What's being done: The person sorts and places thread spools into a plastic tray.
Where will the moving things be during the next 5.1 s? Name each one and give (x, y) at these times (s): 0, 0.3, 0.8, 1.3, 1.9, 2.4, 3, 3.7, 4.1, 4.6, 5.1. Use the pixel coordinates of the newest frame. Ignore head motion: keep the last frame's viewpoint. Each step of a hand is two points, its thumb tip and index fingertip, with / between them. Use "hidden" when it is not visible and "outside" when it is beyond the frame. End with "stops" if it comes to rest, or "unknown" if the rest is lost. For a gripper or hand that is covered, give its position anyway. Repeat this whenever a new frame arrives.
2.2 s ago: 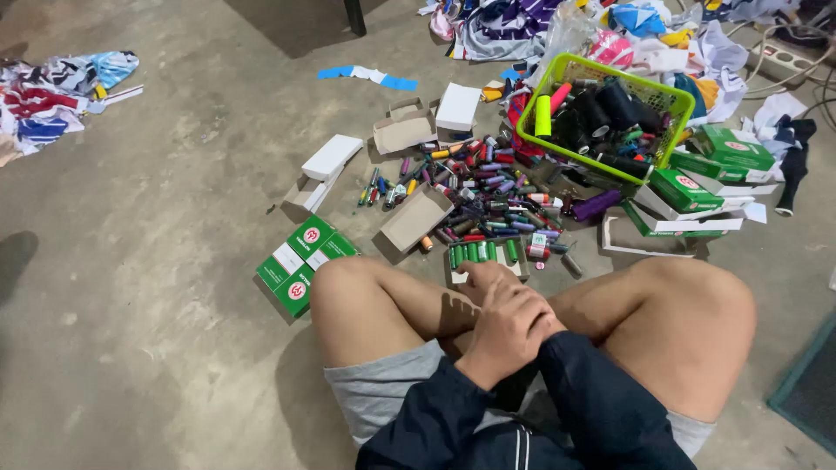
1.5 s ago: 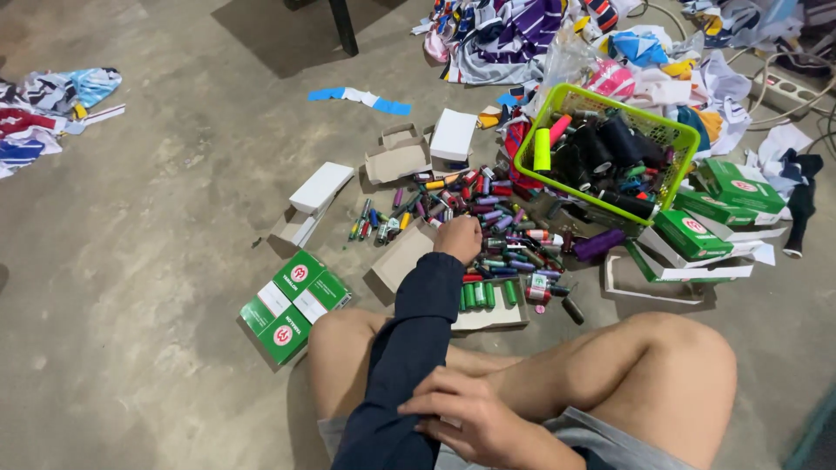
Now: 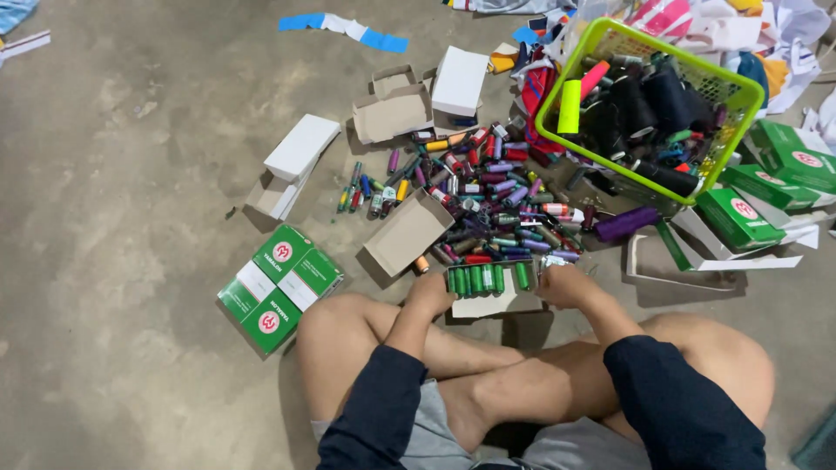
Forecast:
empty shallow cardboard box lid: (408, 232) (408, 232) (408, 232) (408, 232) (408, 232) (408, 232) (408, 232) (408, 232) (408, 232) (406, 231) (384, 200)
left hand: (458, 298)/(444, 295) (447, 293)/(440, 292) (454, 275)/(443, 263) (460, 274)/(457, 267) (473, 284)/(472, 276) (454, 279)/(464, 283) (489, 315)/(493, 312) (491, 277)/(493, 273) (457, 264)/(459, 261) (439, 268)/(434, 260) (394, 234)/(395, 218)
right hand: (542, 289)/(544, 295) (530, 298)/(542, 304) (519, 293)/(531, 290) (510, 298)/(511, 281) (526, 292)/(528, 278) (518, 295)/(520, 280) (481, 309)/(458, 296) (556, 273)/(549, 245) (536, 279)/(533, 267) (539, 258)/(539, 244) (537, 251)/(539, 239)

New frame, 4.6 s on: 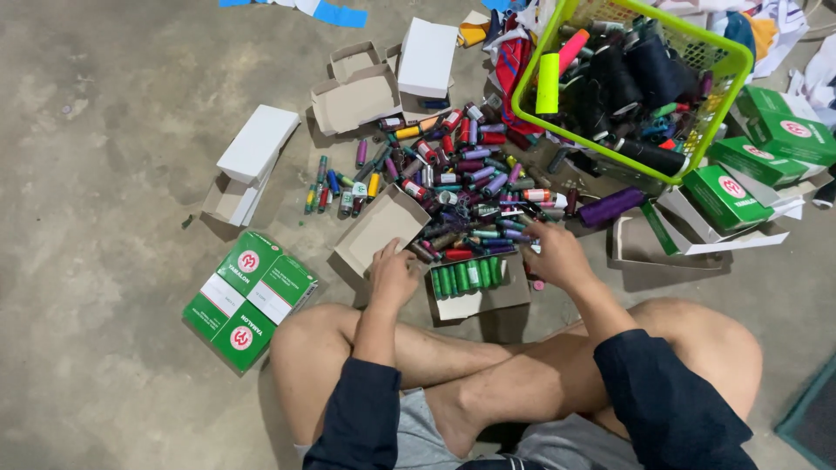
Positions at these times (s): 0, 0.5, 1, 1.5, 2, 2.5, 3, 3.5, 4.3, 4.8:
empty shallow cardboard box lid: (381, 228) (353, 202) (355, 235) (364, 234) (375, 224) stops
left hand: (419, 267)/(414, 258) (366, 239)/(365, 223) (407, 256)/(381, 231) (415, 268)/(395, 235) (408, 268)/(401, 238) (426, 253)/(419, 228) (465, 274)/(469, 255) (455, 244)/(453, 218) (452, 226)/(450, 206) (449, 222)/(453, 202)
right hand: (523, 250)/(523, 234) (521, 243)/(522, 230) (510, 256)/(510, 242) (506, 265)/(505, 249) (506, 269)/(504, 252) (519, 263)/(519, 246) (586, 213)/(590, 195) (489, 235)/(481, 204) (508, 196)/(513, 180) (516, 189)/(520, 175)

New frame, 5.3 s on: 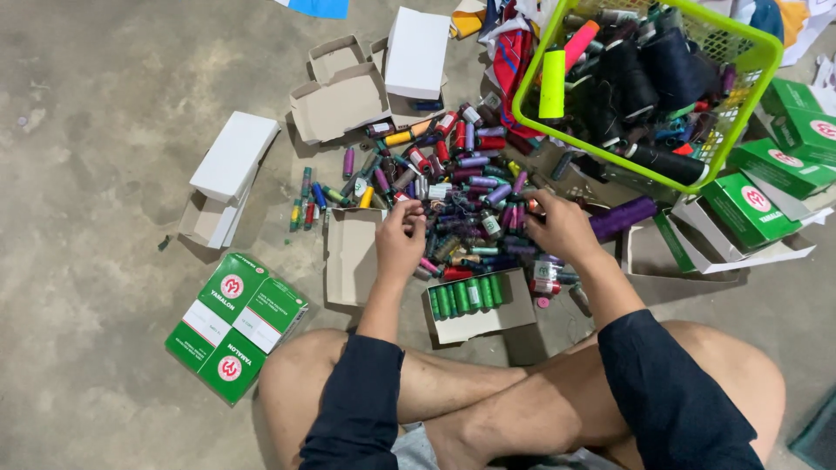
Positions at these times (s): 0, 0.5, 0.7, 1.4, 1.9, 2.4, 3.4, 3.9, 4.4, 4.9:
left hand: (421, 219)/(421, 206) (477, 232)/(484, 218) (506, 218)/(504, 193) (516, 158)/(521, 147) (497, 166)/(492, 150) (482, 222)/(474, 185) (446, 202)/(443, 181) (472, 205)/(471, 205) (598, 166)/(605, 156) (614, 147)/(617, 142)
right hand: (523, 221)/(524, 199) (516, 238)/(512, 219) (512, 236)/(511, 217) (530, 220)/(536, 205) (548, 211)/(548, 193) (532, 215)/(537, 196) (537, 214)/(542, 197) (578, 236)/(571, 205) (679, 178)/(696, 157) (685, 164)/(691, 146)

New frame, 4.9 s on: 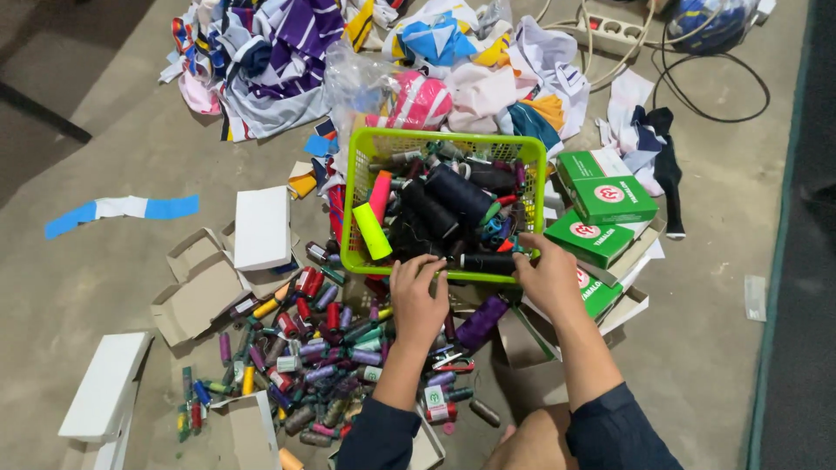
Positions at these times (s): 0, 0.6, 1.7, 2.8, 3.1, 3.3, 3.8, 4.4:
neon yellow thread spool: (371, 231) (371, 231) (371, 231) (379, 232) (380, 225) (377, 219) (375, 209) (383, 218)
left hand: (442, 271)/(445, 263) (431, 250)/(413, 245) (418, 259)/(428, 234) (393, 266)/(394, 256) (391, 274)/(396, 246) (388, 270)/(394, 240) (420, 246)/(411, 240) (424, 250)/(410, 249)
right hand: (516, 259)/(517, 239) (475, 268)/(472, 248) (447, 307)/(435, 264) (442, 286)/(434, 230) (429, 297)/(418, 245) (434, 296)/(423, 255) (435, 295)/(423, 261) (437, 299)/(423, 264)

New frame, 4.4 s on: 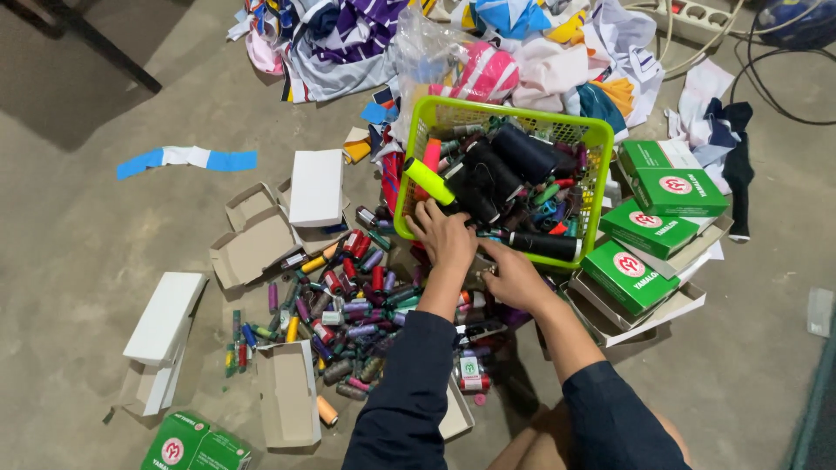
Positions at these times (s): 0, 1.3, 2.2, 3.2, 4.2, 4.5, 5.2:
cardboard tray of green thread spools: (453, 411) (453, 411) (453, 411) (453, 411) (453, 411) (453, 411) (418, 413)
small green thread spool: hidden (365, 433) (395, 432) (400, 417) (401, 409) (423, 386) (445, 379)
left hand: (471, 224)/(458, 222) (364, 449)/(356, 432) (395, 441)/(392, 427) (389, 420)/(390, 405) (388, 416)/(389, 402) (386, 415)/(383, 398) (389, 422)/(389, 416)
right hand: (483, 272)/(471, 237) (445, 407)/(434, 385) (401, 444)/(393, 423) (406, 428)/(399, 415) (408, 418)/(408, 392) (431, 382)/(430, 368) (449, 388)/(449, 374)

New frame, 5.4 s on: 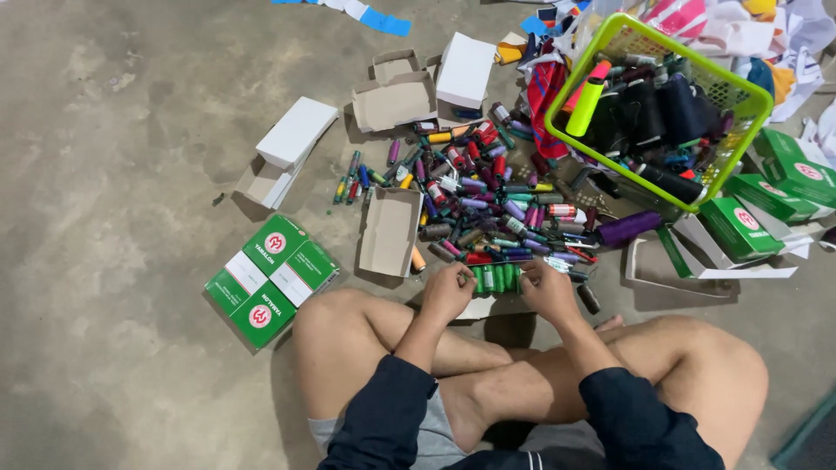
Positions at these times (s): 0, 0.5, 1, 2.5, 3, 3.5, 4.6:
empty shallow cardboard box lid: (391, 231) (392, 229) (480, 205) (556, 192) stops
left hand: (474, 282)/(473, 279) (446, 271)/(427, 251) (475, 262)/(487, 244) (466, 278)/(458, 265) (468, 279)/(461, 265) (468, 278)/(464, 261) (406, 191)/(412, 190)
right hand: (521, 282)/(521, 271) (523, 277)/(524, 270) (521, 254)/(522, 240) (523, 290)/(539, 274) (526, 294)/(539, 278) (535, 281)/(543, 265) (525, 262)/(523, 260)

